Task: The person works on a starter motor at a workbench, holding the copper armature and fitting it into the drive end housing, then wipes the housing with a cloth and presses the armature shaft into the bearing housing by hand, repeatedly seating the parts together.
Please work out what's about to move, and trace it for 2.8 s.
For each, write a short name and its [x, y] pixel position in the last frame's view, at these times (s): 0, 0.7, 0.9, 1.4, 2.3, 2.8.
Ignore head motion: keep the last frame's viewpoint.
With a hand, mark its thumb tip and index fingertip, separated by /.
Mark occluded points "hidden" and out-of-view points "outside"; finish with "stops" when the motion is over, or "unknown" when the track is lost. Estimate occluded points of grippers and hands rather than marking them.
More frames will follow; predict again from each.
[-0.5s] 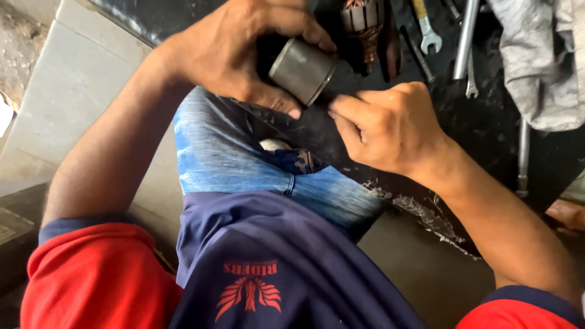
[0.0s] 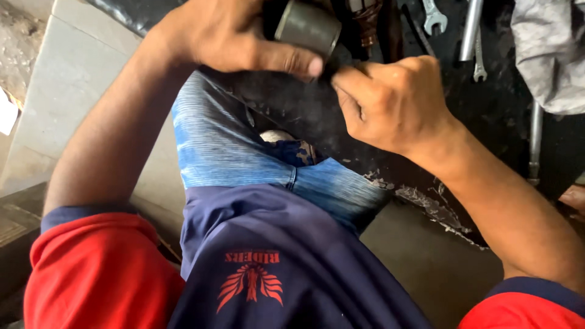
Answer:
cylindrical metal motor housing: [308, 29] [314, 82] [307, 120] [308, 137] [306, 144] [306, 145]
left hand: [310, 79]/[323, 16] [307, 127]/[313, 44] [321, 151]/[299, 82] [329, 161]/[288, 104] [330, 168]/[296, 124] [336, 162]/[298, 120]
right hand: [340, 83]/[347, 90] [353, 106]/[345, 97] [362, 124]/[351, 118] [356, 138]/[341, 124] [356, 136]/[328, 118] [351, 133]/[328, 117]

